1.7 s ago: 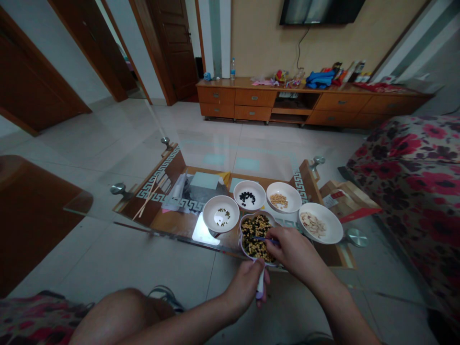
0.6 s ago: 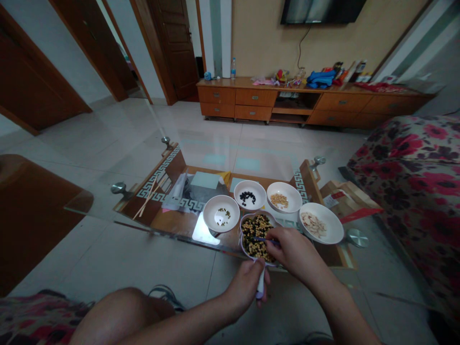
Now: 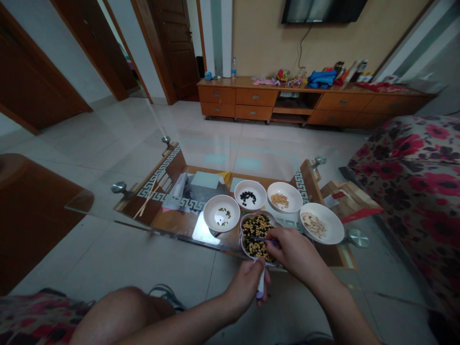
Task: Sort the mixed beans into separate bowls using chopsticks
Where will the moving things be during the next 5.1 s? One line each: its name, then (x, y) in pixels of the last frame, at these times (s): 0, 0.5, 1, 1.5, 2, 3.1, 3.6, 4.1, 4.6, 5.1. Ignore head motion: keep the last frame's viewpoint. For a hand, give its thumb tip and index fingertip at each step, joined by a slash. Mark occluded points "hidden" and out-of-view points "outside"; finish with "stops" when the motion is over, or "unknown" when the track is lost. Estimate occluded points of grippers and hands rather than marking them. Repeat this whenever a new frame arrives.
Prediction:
purple tweezers: (267, 241) (262, 229) (256, 224) (277, 235) (275, 240) (274, 240) (268, 230) (247, 225) (265, 222) (270, 229)
right hand: (270, 241)/(268, 246) (262, 230)/(258, 233) (253, 224)/(249, 222) (276, 237)/(275, 241) (275, 240)/(274, 245) (274, 240)/(272, 245) (269, 231)/(265, 233) (249, 228)/(245, 228) (262, 221)/(256, 219) (271, 230)/(270, 234)

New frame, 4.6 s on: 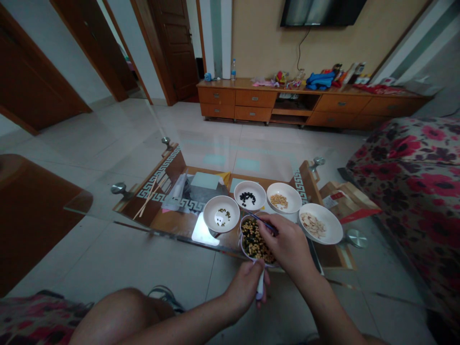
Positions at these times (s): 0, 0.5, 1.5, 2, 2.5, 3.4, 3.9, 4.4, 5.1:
purple tweezers: (264, 222) (270, 230) (272, 229) (271, 229) (272, 226) (266, 223) (283, 228) (282, 227) (277, 228)
right hand: (261, 222)/(256, 220) (271, 231)/(269, 235) (272, 229)/(272, 232) (272, 229)/(272, 234) (273, 227)/(272, 230) (264, 222)/(260, 223) (284, 228)/(282, 231) (283, 228)/(283, 233) (278, 229)/(277, 233)

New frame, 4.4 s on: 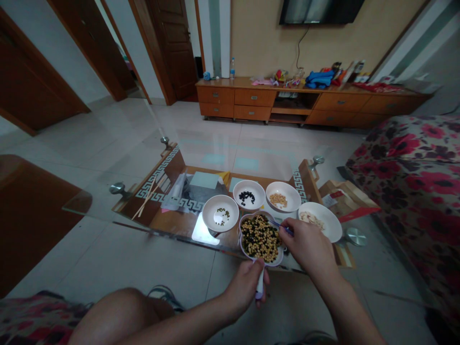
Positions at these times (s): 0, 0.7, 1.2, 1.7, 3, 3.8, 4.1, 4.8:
purple tweezers: (281, 226) (277, 227) (283, 224) (327, 222) (288, 238) stops
right hand: (282, 227)/(282, 232) (278, 228)/(276, 232) (283, 225)/(282, 228) (325, 220)/(326, 225) (287, 237)/(288, 243) stops

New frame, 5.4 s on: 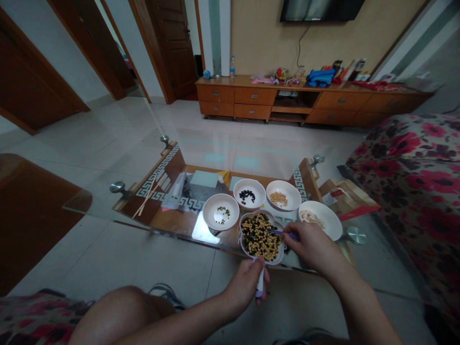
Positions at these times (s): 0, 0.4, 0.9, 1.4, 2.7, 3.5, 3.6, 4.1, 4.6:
purple tweezers: (284, 234) (280, 218) (276, 208) (279, 232) (275, 240) (275, 239) stops
right hand: (283, 233)/(283, 240) (278, 218)/(276, 221) (275, 209)/(273, 207) (278, 233)/(276, 237) (275, 240)/(275, 246) (274, 239)/(274, 245) stops

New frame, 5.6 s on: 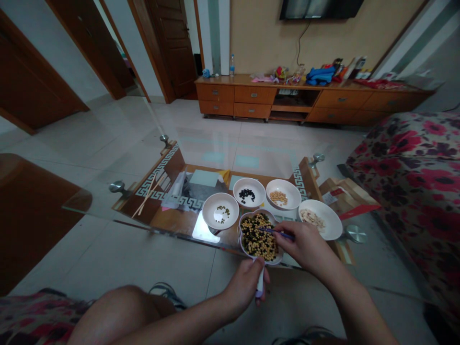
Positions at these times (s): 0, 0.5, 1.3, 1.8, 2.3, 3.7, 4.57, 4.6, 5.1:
purple tweezers: (277, 232) (303, 211) (279, 227) (273, 226) (272, 227) (288, 217) (293, 213) (291, 214) (283, 224)
right hand: (276, 233)/(273, 238) (302, 211)/(302, 210) (278, 227)/(275, 229) (273, 227)/(270, 229) (271, 228)/(269, 229) (287, 219)/(284, 218) (291, 214)/(290, 214) (290, 215)/(288, 215) (281, 224)/(281, 227)

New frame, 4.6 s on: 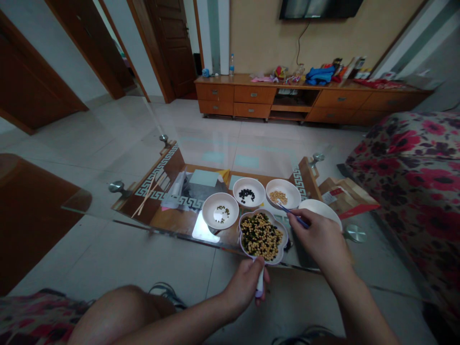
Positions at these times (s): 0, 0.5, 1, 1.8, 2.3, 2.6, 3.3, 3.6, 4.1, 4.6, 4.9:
purple tweezers: (292, 214) (284, 224) (278, 227) (277, 228) (277, 228) (277, 228) (289, 214) (297, 212) (297, 223) (295, 225) (293, 225)
right hand: (291, 214)/(288, 214) (282, 223)/(281, 227) (279, 228)/(278, 232) (278, 229)/(275, 231) (278, 228)/(276, 231) (278, 229)/(276, 232) (289, 216)/(287, 217) (297, 214)/(296, 214) (298, 222)/(299, 226) (297, 226)/(297, 232) (295, 226)/(296, 231)

